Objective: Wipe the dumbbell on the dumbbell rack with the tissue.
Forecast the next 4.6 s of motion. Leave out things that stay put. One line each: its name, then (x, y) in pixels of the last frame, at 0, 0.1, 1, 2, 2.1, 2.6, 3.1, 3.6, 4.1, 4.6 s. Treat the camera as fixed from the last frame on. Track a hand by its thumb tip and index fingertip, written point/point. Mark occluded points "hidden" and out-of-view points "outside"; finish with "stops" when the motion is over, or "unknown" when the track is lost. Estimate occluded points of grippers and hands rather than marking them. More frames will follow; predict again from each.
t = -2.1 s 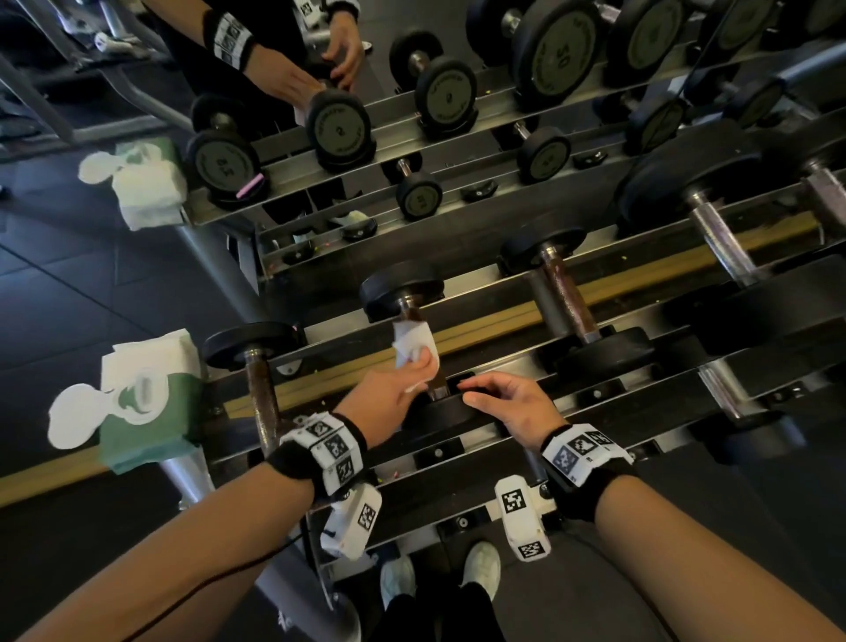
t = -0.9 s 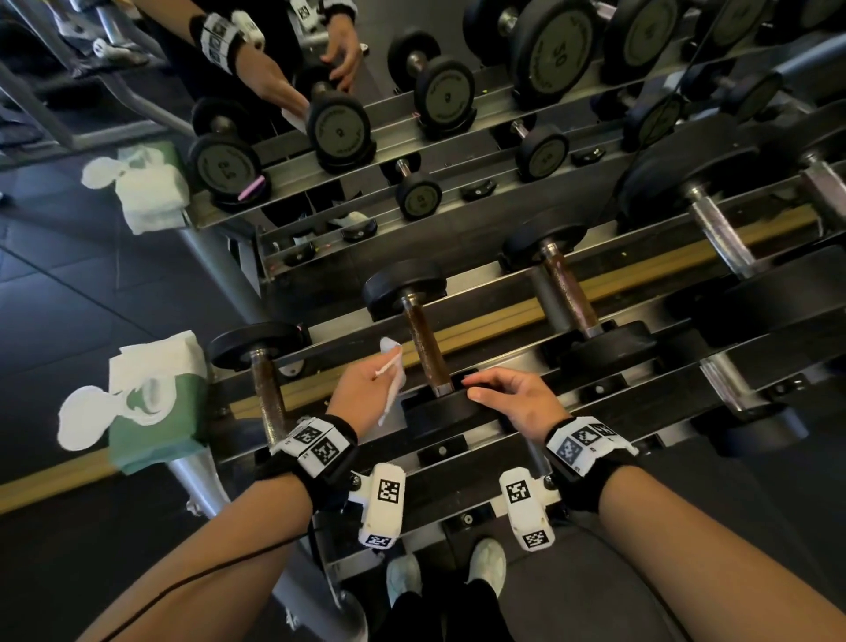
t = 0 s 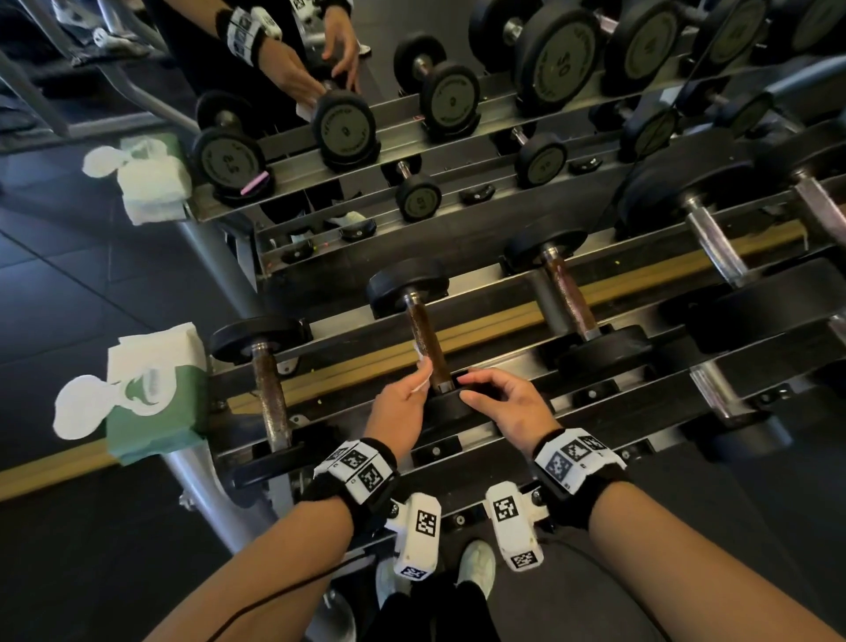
white tissue: (419, 361) (422, 361) (385, 349) (410, 359) (412, 379) (412, 363) (414, 350) (400, 342) (400, 327) (437, 367)
left hand: (428, 376)/(442, 356) (427, 381)/(444, 363) (376, 341)/(386, 319) (414, 339)/(431, 347) (415, 364)/(431, 362) (415, 337)/(429, 338) (409, 333)/(420, 319) (386, 327)/(389, 309) (415, 345)/(423, 327) (421, 385)/(435, 359)

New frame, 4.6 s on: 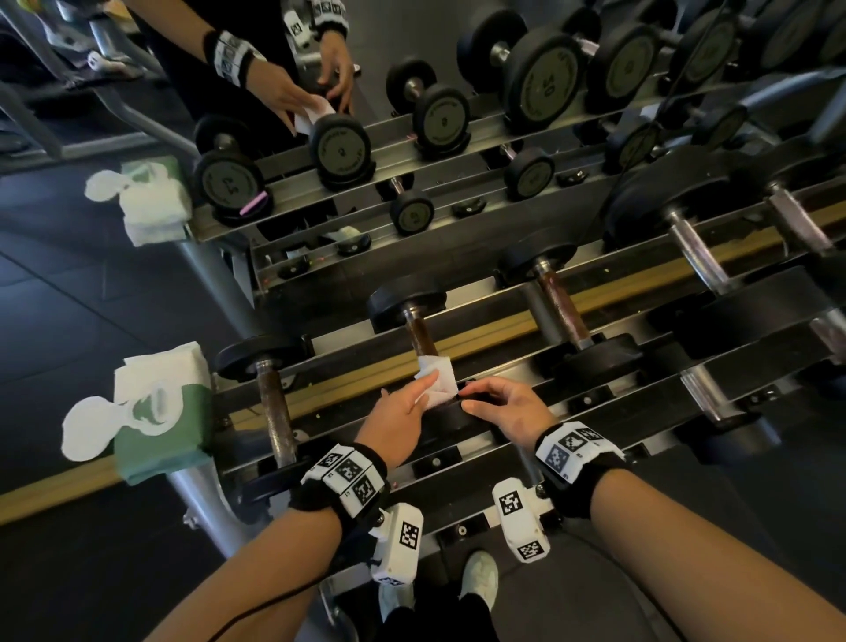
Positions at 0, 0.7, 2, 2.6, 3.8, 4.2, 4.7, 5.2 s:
white tissue: (438, 379) (422, 369) (465, 319) (431, 329) (438, 336) (464, 375) (460, 373) (451, 351)
left hand: (423, 397)/(435, 371) (398, 332)/(408, 329) (449, 399)/(420, 373) (443, 410)/(422, 389) (443, 411)/(423, 392) stops
right hand: (462, 407)/(458, 394) (434, 376)/(441, 366) (464, 302)/(451, 299) (443, 362)/(419, 355) (458, 362)/(428, 359) (475, 391)/(457, 394) (465, 391)/(447, 394) (439, 327)/(432, 319)

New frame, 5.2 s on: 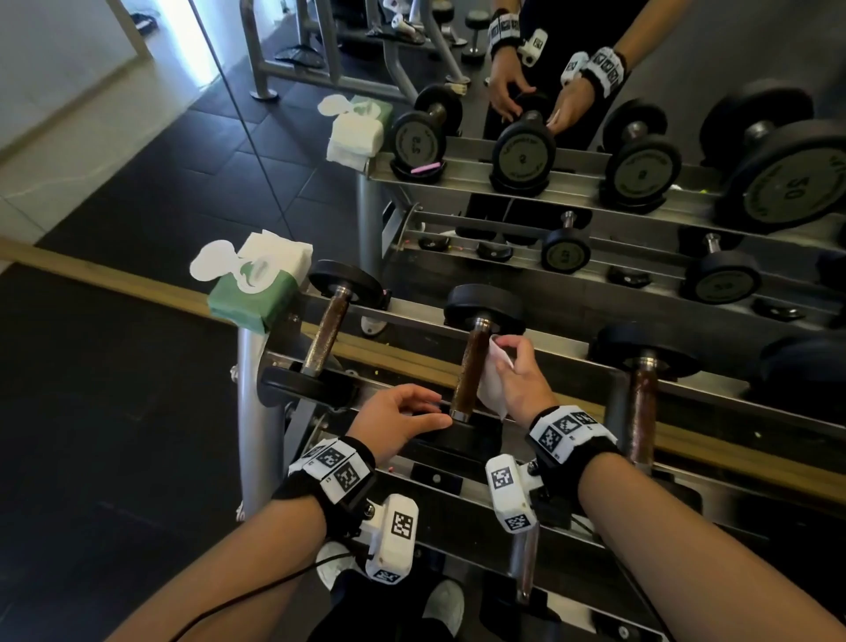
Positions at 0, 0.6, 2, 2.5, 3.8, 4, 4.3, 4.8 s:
white tissue: (493, 380) (496, 390) (485, 391) (493, 381) (490, 351) (480, 356) (480, 407) (494, 349)
right hand: (496, 351)/(495, 341) (502, 366)/(501, 348) (484, 371)/(484, 355) (498, 356)/(500, 354) (484, 366)/(467, 347) (480, 398)/(454, 380) (482, 407)/(495, 401) (488, 356)/(488, 359)

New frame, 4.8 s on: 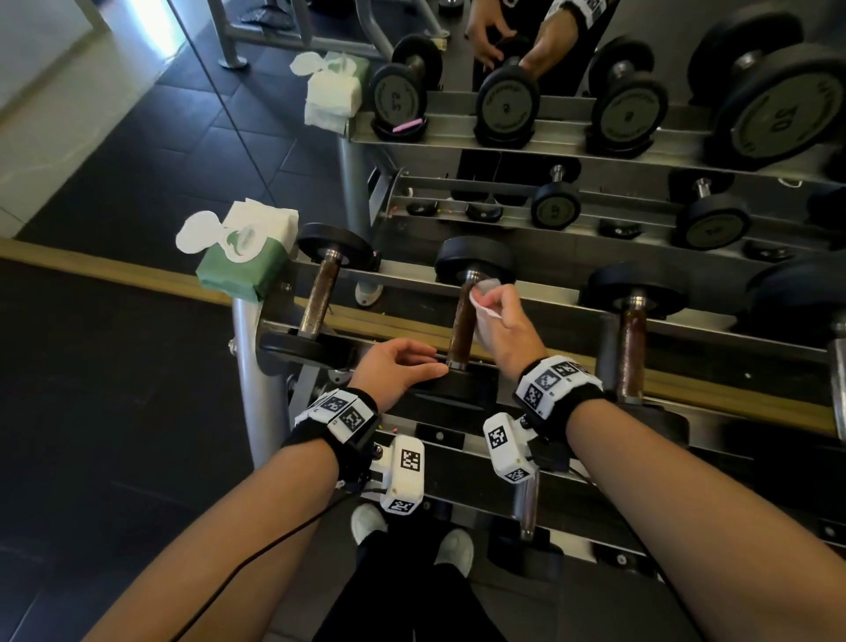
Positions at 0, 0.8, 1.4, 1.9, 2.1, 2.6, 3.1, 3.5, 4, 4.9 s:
white tissue: (485, 299) (486, 354) (585, 360) (739, 350) (703, 344) (662, 349) (677, 361) (668, 372) (639, 338) (639, 369)
left hand: (443, 373)/(436, 355) (445, 372)/(437, 357) (508, 348)/(516, 339) (652, 404)/(641, 385) (647, 411)/(639, 400) (643, 410)/(622, 392) (641, 411)/(623, 393) (641, 409)/(621, 392) (644, 406)/(620, 390) (627, 409)/(615, 401)
right hand: (480, 307)/(480, 309) (487, 350)/(497, 349) (619, 333)/(600, 327) (762, 323)/(755, 314) (697, 322)/(702, 321) (662, 341)/(637, 328) (685, 334)/(662, 323) (659, 372)/(637, 347) (647, 361)/(615, 324) (686, 375)/(613, 369)

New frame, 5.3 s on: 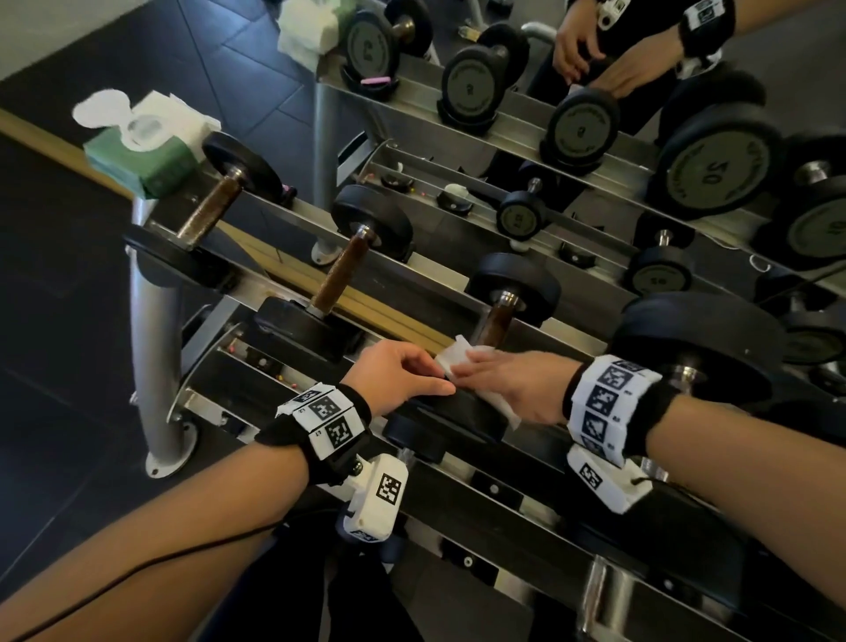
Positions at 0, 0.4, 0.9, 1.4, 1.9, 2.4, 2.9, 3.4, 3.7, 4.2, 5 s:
white tissue: (473, 371) (483, 360) (489, 345) (494, 346) (524, 338) (503, 353) (497, 367) (507, 387) (502, 363) (456, 353) (460, 296)
left hand: (449, 390)/(442, 379) (449, 390)/(442, 379) (451, 389)/(443, 379) (452, 389)/(447, 375) (450, 389)/(443, 379) (449, 390)/(444, 378) (449, 390)/(444, 378) (465, 375)/(465, 331) (481, 365)/(488, 319) (448, 349)/(450, 347) (446, 292)/(454, 288)
right hand: (504, 405)/(449, 377) (503, 386)/(460, 350) (511, 386)/(478, 334) (511, 371)/(487, 327) (517, 335)/(504, 324) (505, 365)/(516, 336) (497, 368)/(496, 341) (517, 372)/(518, 367) (506, 348)/(508, 340) (477, 334)/(486, 310) (467, 398)/(472, 373)

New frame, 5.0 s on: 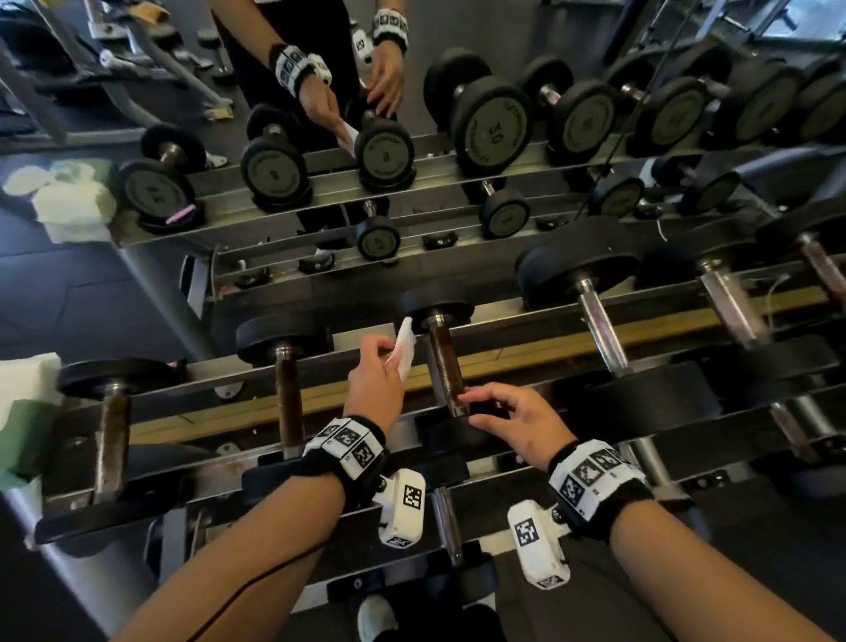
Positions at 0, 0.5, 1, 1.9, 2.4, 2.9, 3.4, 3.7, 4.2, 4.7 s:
white tissue: (403, 348) (432, 364) (425, 360) (429, 398) (431, 390) (432, 378) (427, 367) (432, 394) stops
left hand: (391, 353)/(394, 345) (431, 377)/(437, 340) (421, 359)/(426, 331) (425, 388)/(437, 360) (427, 384)/(435, 351) (432, 383)/(423, 341) (427, 362)/(424, 333) (433, 377)/(435, 350) (430, 380)/(444, 366) (430, 392)/(445, 370)

